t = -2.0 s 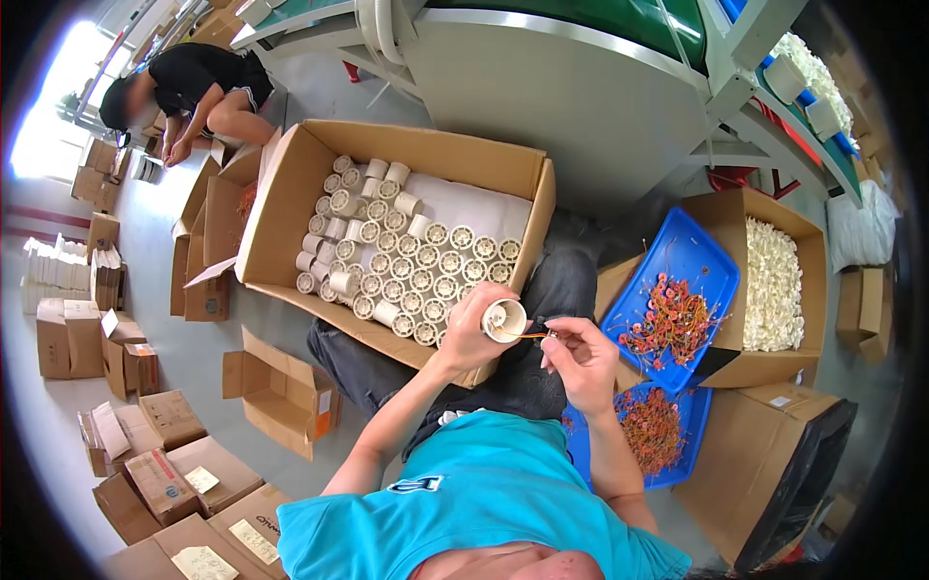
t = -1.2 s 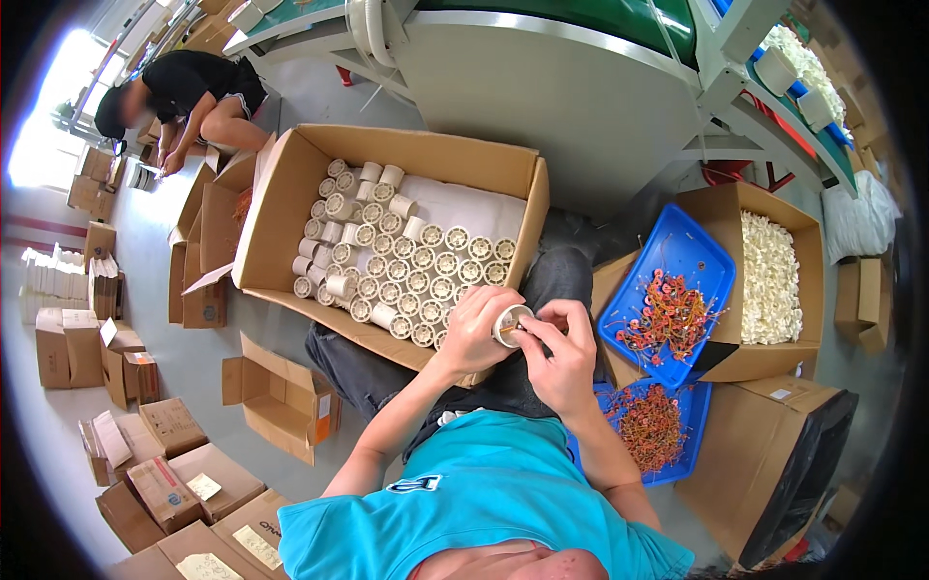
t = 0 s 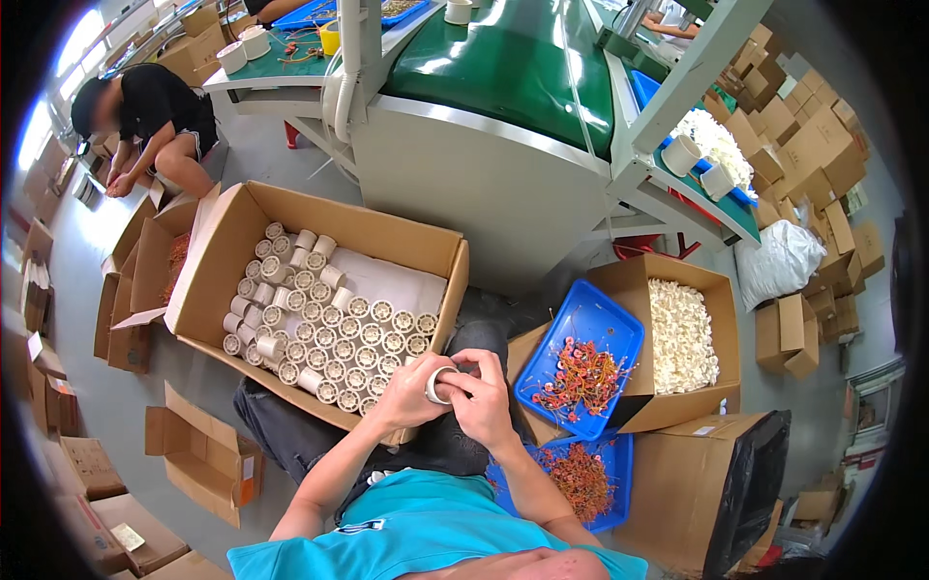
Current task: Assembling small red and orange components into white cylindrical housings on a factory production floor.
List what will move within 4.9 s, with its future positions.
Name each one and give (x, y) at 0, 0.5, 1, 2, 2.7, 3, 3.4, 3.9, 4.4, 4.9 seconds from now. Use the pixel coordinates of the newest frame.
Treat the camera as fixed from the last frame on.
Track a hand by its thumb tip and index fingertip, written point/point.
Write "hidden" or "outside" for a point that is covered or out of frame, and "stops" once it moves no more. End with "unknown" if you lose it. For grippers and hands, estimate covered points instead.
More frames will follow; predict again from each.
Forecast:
white cylindrical housing: (441, 386) (442, 388) (439, 393) (432, 394) (443, 375) (447, 77) (441, 47) (437, 30) stops
white cylindrical housing: (382, 310) (382, 310) (382, 310) (382, 310) (382, 310) (382, 310) (382, 310) (382, 310) (375, 299) (403, 352)
left hand: (454, 397)/(452, 368) (451, 398)/(450, 369) (450, 397)/(451, 372) (442, 398)/(443, 374) (452, 389)/(455, 356) (465, 99)/(451, 54) (455, 45)/(423, 16) (395, 265)/(391, 240) (401, 318)/(393, 293) (402, 370)/(421, 338)
right hand: (443, 388)/(441, 375) (439, 392)/(437, 381) (436, 395)/(437, 382) (432, 394)/(431, 383) (449, 379)/(448, 364) (558, 378)/(561, 368) (558, 388)/(561, 379) (615, 369)/(621, 359) (627, 373)/(633, 365) (517, 358)/(516, 349)

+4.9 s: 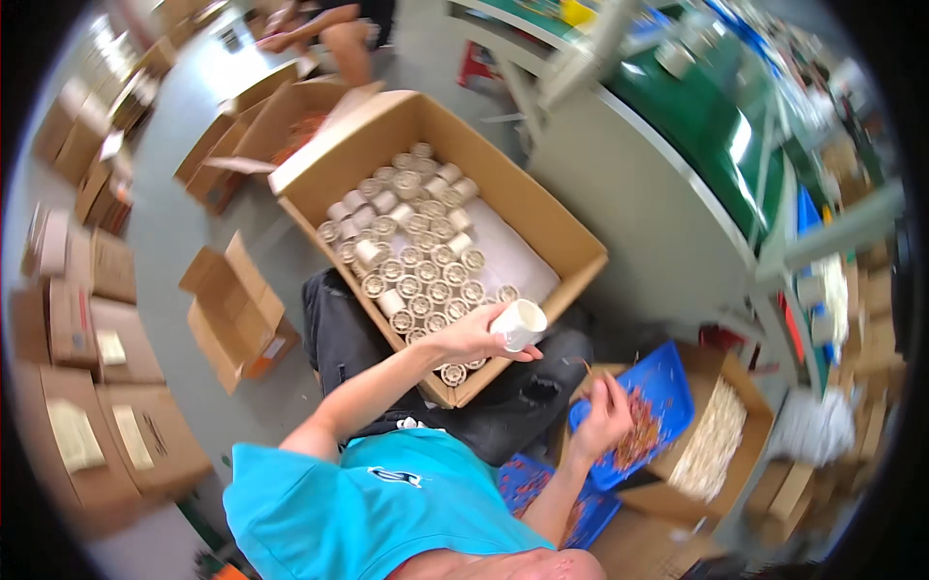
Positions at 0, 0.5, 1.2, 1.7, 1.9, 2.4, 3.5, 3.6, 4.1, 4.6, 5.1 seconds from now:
white cylindrical housing: (518, 325) (511, 374) (522, 355) (527, 359) (525, 372) (527, 379) (541, 378) (558, 353) (611, 261) (657, 158) (684, 69)
white cylindrical housing: (488, 307) (488, 307) (488, 307) (488, 307) (488, 307) (488, 307) (488, 307) (488, 307) (488, 307) (488, 307) (506, 291)
red component with orange wires: (597, 376) (548, 373) (569, 387) (561, 383) (535, 376) hidden hidden hidden hidden hidden hidden
left hand: (511, 341)/(537, 321) (507, 408)/(517, 374) (516, 376)/(532, 334) (519, 375)/(541, 335) (523, 385)/(538, 351) (525, 387)/(541, 366) (528, 397)/(553, 369) (529, 369)/(560, 337) (682, 75)/(669, 50) (571, 249)/(585, 234) (507, 312)/(514, 289)
right hand: (600, 382)/(602, 374) (552, 379)/(552, 362) (568, 392)/(582, 382) (555, 388)/(567, 378) (534, 382)/(545, 369) (519, 384)/(530, 369) (536, 381)/(538, 367) (559, 377)/(569, 358) (610, 432)/(619, 426) (589, 431)/(593, 426) (610, 431)/(613, 426)

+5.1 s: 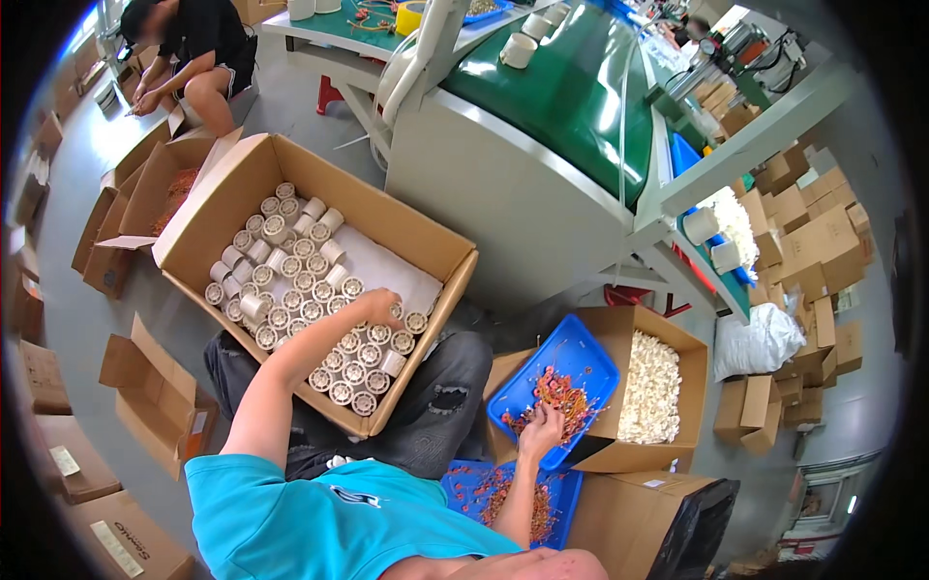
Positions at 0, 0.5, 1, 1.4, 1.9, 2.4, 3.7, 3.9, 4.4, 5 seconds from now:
white cylindrical housing: (395, 309) (407, 280) (446, 385) (413, 398) (409, 372) (410, 373) (427, 388) (425, 390) (429, 389) (481, 291)
red component with orange wires: hidden (574, 405) (549, 377) (452, 389) (493, 379) (459, 384) hidden hidden hidden hidden
left hand: (402, 329)/(404, 304) (404, 296)/(402, 272) (445, 412)/(464, 370) (421, 430)/(425, 385) (423, 384)/(410, 351) (427, 376)/(406, 353) (430, 393)/(430, 365) (428, 395)/(428, 366) (424, 391)/(430, 368) (468, 314)/(474, 260)
right hand: (538, 414)/(540, 408) (568, 405)/(582, 396) (552, 392)/(555, 381) (458, 393)/(452, 378) (493, 386)/(503, 375) (460, 390)/(469, 380) (426, 391)/(427, 377) (421, 391)/(423, 378) (421, 389)/(424, 378) (485, 377)/(495, 359)

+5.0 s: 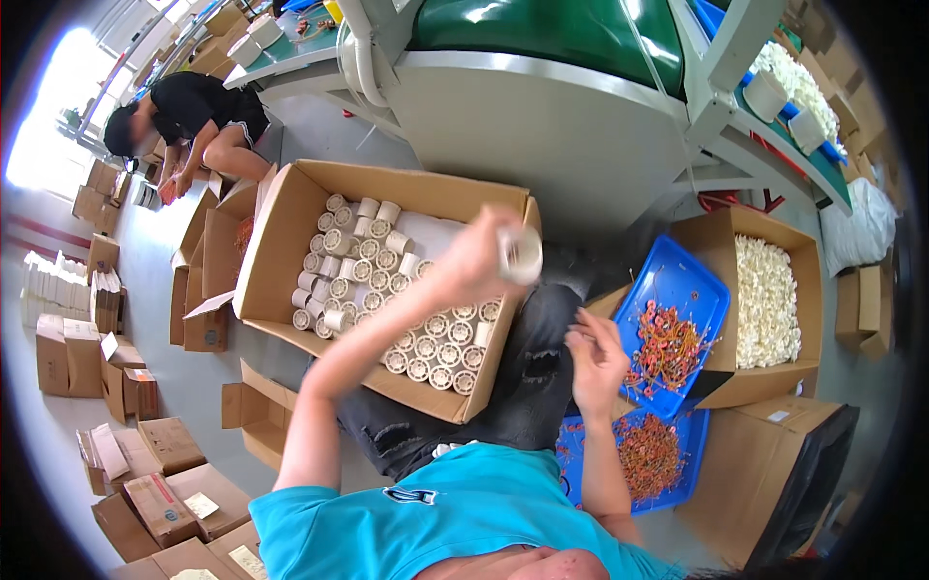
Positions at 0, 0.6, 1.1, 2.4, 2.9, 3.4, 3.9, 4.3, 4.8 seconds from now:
white cylindrical housing: (520, 255) hidden hidden hidden outside stops
white cylindrical housing: (491, 310) (491, 310) (491, 310) (495, 351) (488, 359) (495, 334) (497, 337) (510, 344) (502, 355)
red component with orange wires: hidden hidden hidden (555, 332) (548, 346) (553, 348) (538, 345) hidden hidden
left hand: (530, 275)/(514, 217) (478, 0)/outside (477, 292)/(484, 262) (523, 378)/(513, 335) (502, 387)/(495, 351) (507, 345)/(493, 303) (505, 348)/(494, 306) (513, 352)/(511, 317) (513, 357)/(512, 329)
right hand: (569, 338)/(576, 315) (640, 375)/(646, 364) (624, 360)/(623, 355) (566, 338)/(559, 319) (552, 347)/(554, 335) (559, 352)/(564, 340) (542, 349)/(545, 336) (511, 352)/(512, 336) (502, 360)/(503, 346)

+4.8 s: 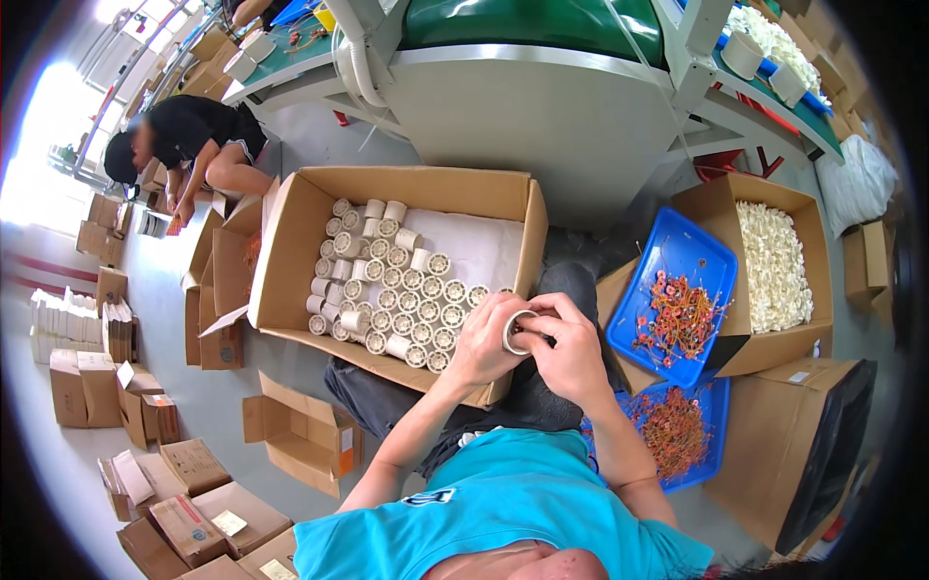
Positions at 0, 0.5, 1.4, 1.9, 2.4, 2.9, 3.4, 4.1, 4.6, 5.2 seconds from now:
white cylindrical housing: (520, 332) (522, 336) (510, 257) outside outside stops
white cylindrical housing: (478, 296) (478, 296) (478, 296) (478, 296) (478, 296) (479, 297) (484, 267) (503, 345) (488, 327) (490, 329)
red component with orange wires: hidden hidden hidden hidden hidden hidden (646, 312) (559, 320) (579, 312) (538, 345)
left hand: (530, 335)/(526, 305) (525, 337)/(528, 308) (521, 271)/(509, 221) outside (464, 102)/(448, 78) (494, 315)/(491, 286) (483, 289)/(478, 255) (522, 379)/(514, 336) (501, 335)/(483, 302) (500, 332)/(487, 301)
right hand: (520, 337)/(520, 322) (518, 336)/(516, 323) (571, 305)/(575, 288) (640, 333)/(642, 330) (668, 325)/(670, 320) (646, 307)/(652, 293) (637, 315)/(639, 306) (559, 326)/(558, 311) (575, 323)/(579, 307) (537, 355)/(538, 337)

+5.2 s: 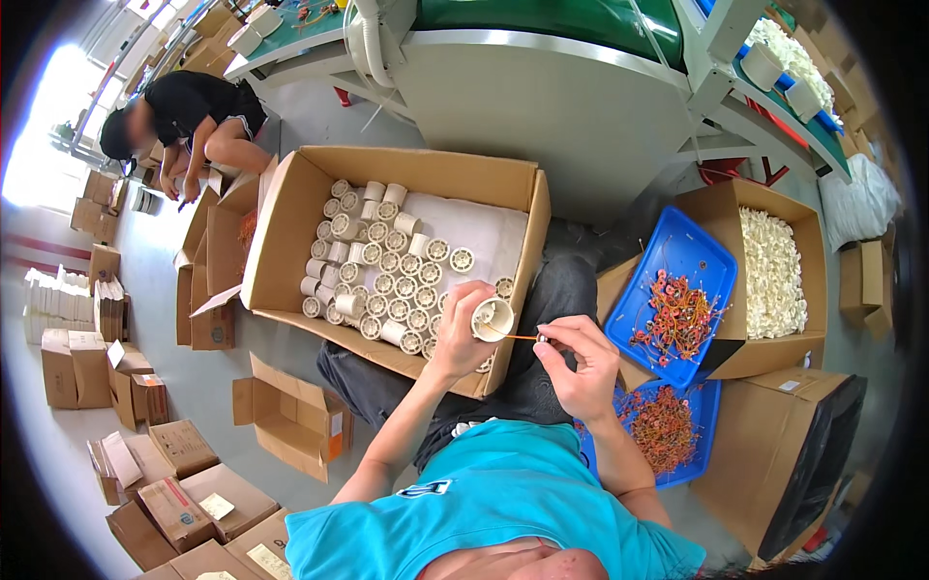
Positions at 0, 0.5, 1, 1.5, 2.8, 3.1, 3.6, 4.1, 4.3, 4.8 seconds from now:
white cylindrical housing: (492, 319) (513, 331) (511, 333) (513, 335) outside outside outside outside outside hidden
white cylindrical housing: (462, 260) (462, 260) (462, 260) (462, 260) (462, 260) (462, 260) (462, 260) (458, 253) (469, 268) (509, 362)
red component with orange wires: hidden hidden hidden hidden hidden hidden hidden (716, 308) (711, 306) (553, 317)
left hand: (500, 322)/(490, 291) (519, 329)/(515, 305) (521, 333)/(520, 309) (515, 336)/(522, 309) outside outside (477, 255)/(474, 225) (456, 263)/(459, 235) (490, 284)/(477, 236) (514, 368)/(524, 340)
right hand: (539, 348)/(541, 330) (514, 338)/(515, 323) (512, 338)/(510, 324) (512, 334)/(510, 322) (634, 319)/(645, 300) (661, 338)/(669, 326) (659, 311)/(661, 299) (710, 314)/(716, 309) (702, 316)/(706, 310) (561, 318)/(551, 300)

